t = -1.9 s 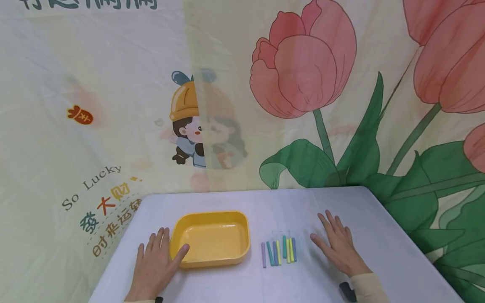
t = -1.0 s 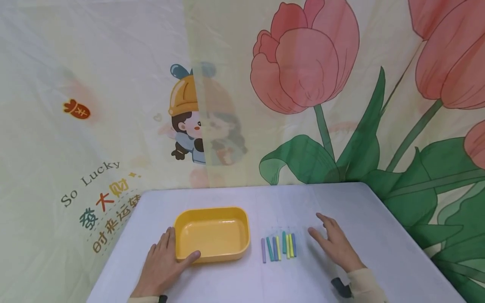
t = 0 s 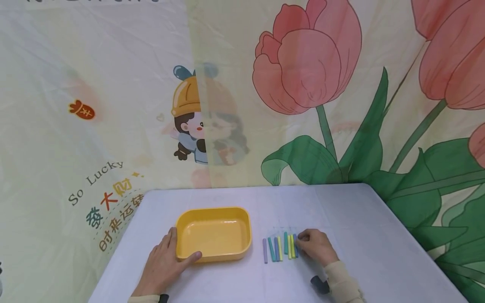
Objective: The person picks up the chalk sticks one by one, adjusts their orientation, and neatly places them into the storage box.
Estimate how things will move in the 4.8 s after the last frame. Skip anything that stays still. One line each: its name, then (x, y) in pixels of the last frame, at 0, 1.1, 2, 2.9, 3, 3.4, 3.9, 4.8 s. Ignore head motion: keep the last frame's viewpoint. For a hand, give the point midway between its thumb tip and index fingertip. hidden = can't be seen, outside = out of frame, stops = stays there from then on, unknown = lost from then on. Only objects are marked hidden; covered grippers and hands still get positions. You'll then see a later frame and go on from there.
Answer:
blue chalk stick: (296, 246) (295, 245) (294, 245) (291, 240) (291, 239) (286, 236) (268, 236) (244, 230)
right hand: (297, 242) (297, 243) (294, 243) (291, 236) (290, 235) (285, 231) (266, 232) (241, 226)

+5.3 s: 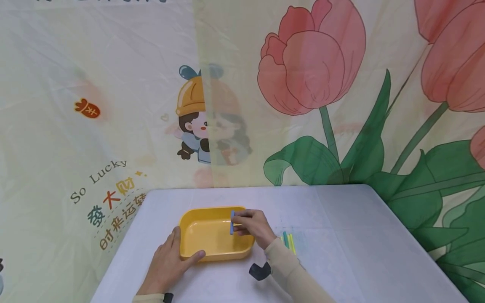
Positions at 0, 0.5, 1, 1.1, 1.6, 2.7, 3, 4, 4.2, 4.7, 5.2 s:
blue chalk stick: (232, 223) (218, 223) (204, 228) (203, 230) (200, 236) stops
right hand: (230, 218) (216, 218) (203, 224) (201, 227) (197, 233) (198, 237) (199, 234) (221, 227) (228, 228) (255, 226) (279, 226)

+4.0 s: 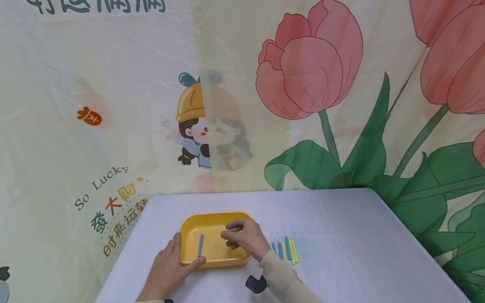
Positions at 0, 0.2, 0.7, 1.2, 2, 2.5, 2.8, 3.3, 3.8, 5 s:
yellow chalk stick: (296, 251) (296, 251) (296, 251) (296, 251) (296, 251) (295, 250) (294, 250) (294, 249) (294, 248) (265, 240)
right hand: (221, 233) (228, 234) (255, 231) (280, 231) (295, 247) (296, 248) (295, 247) (293, 248) (293, 245) (263, 235)

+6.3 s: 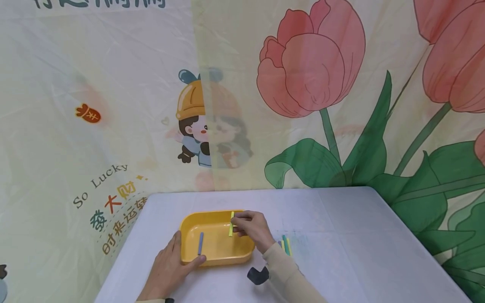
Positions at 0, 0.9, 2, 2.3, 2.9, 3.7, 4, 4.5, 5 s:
yellow chalk stick: (231, 224) (208, 233) (204, 243) stops
right hand: (230, 219) (207, 228) (203, 240) (204, 240) (205, 237) (211, 239) (215, 238) (219, 236) (232, 232)

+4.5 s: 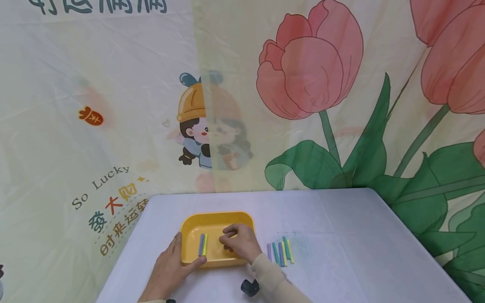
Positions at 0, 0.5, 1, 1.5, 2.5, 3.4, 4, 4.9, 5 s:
right hand: (219, 237) (232, 233) (256, 231) (281, 237) (289, 247) stops

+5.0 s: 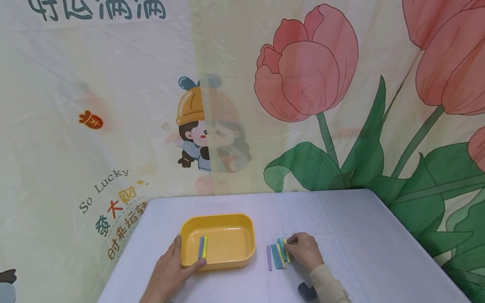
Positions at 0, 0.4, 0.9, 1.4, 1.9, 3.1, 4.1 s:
pale yellow chalk stick: (287, 251) (283, 248) (273, 244) (262, 242) (247, 232) (214, 223) (207, 241)
right hand: (285, 247) (282, 244) (271, 240) (259, 236) (245, 228) (213, 218) (205, 237)

